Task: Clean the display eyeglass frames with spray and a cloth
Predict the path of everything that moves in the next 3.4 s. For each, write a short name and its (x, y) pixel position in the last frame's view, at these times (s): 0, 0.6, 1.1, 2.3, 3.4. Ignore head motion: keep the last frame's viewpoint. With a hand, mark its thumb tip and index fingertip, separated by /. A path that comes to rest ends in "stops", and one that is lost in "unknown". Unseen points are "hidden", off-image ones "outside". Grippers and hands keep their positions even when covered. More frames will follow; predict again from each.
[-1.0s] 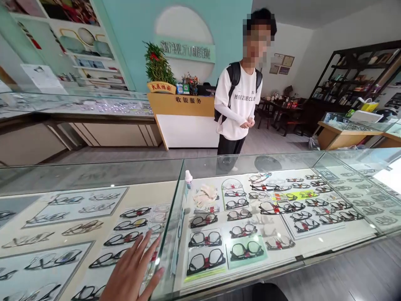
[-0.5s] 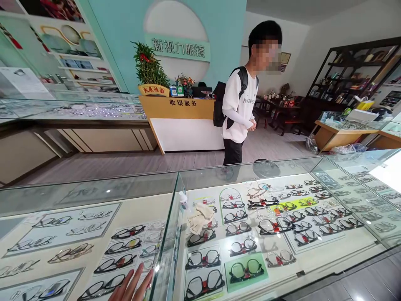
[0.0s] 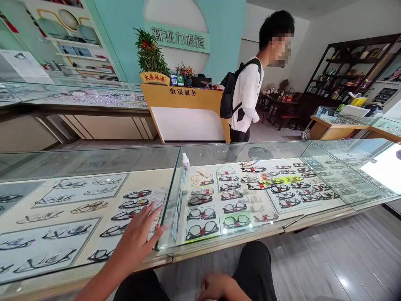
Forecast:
white display drawer: hidden (219, 244) (216, 249) (234, 265) (234, 265)
thin brown eyeglass frames: (249, 162) (249, 162) (249, 162) (250, 161) (250, 238)
left hand: (164, 225)/(164, 207) (211, 239)/(212, 212) (180, 247)/(183, 214) (192, 269)/(202, 247) (192, 286)/(197, 255)
right hand: outside/(198, 294) (252, 234)/(252, 241) (254, 238)/(255, 240) (253, 159)/(251, 158) (269, 240)/(264, 237)

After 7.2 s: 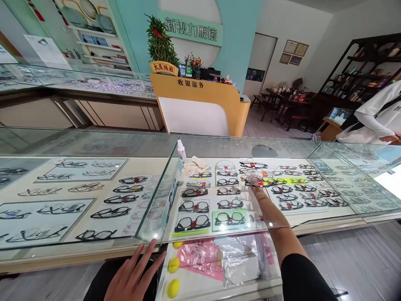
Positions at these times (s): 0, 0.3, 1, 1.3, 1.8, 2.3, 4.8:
slim dark eyeglass frames with red tag: (253, 165) (253, 165) (250, 166) (251, 164) (249, 161) (238, 266) (253, 186)

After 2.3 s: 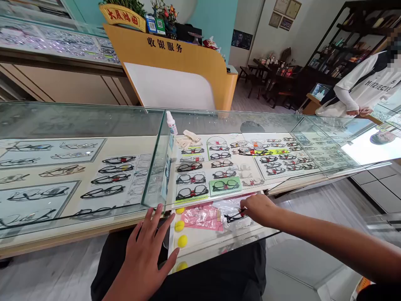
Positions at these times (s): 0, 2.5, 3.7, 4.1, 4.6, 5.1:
slim dark eyeglass frames with red tag: (235, 217) (244, 158) stops
right hand: (247, 211)/(243, 211) (252, 144)/(251, 142) (258, 192)/(252, 192) (250, 173)/(251, 169) (248, 170)/(249, 167) (253, 185)/(252, 185)

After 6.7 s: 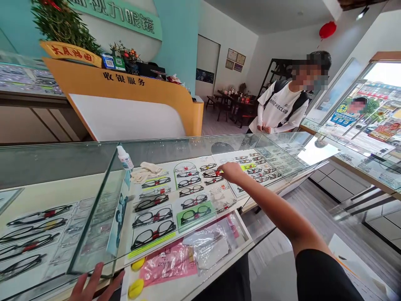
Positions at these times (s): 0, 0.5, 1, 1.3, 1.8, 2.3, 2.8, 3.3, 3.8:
black eyeglass frames with red tag: (216, 173) (215, 172) (214, 197) (223, 240) (223, 199) (222, 193) (220, 195) (220, 195) hidden
round black eyeglass frames: (195, 215) (195, 215) (195, 215) (195, 215) (195, 215) (195, 215) (194, 216) (193, 227) (186, 223)
right hand: (221, 174)/(218, 171) (219, 171)/(216, 170) (221, 195)/(219, 193) (231, 233)/(229, 231) (225, 201)/(227, 197) (223, 200)/(225, 196) (204, 214)/(203, 210) (196, 226)/(198, 225) (196, 218)/(196, 219)

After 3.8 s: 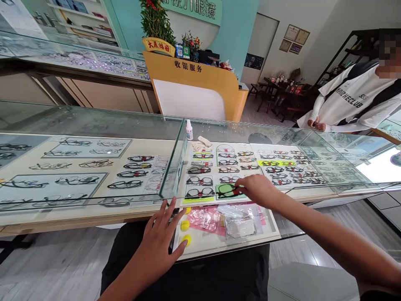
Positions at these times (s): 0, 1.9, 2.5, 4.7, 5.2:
round black eyeglass frames: (231, 189) (239, 180) stops
thin dark oval eyeglass frames: (229, 179) hidden (232, 169) (236, 166) (236, 166)
thin dark eyeglass frames: (229, 170) (229, 170) hidden (221, 208) (231, 159)

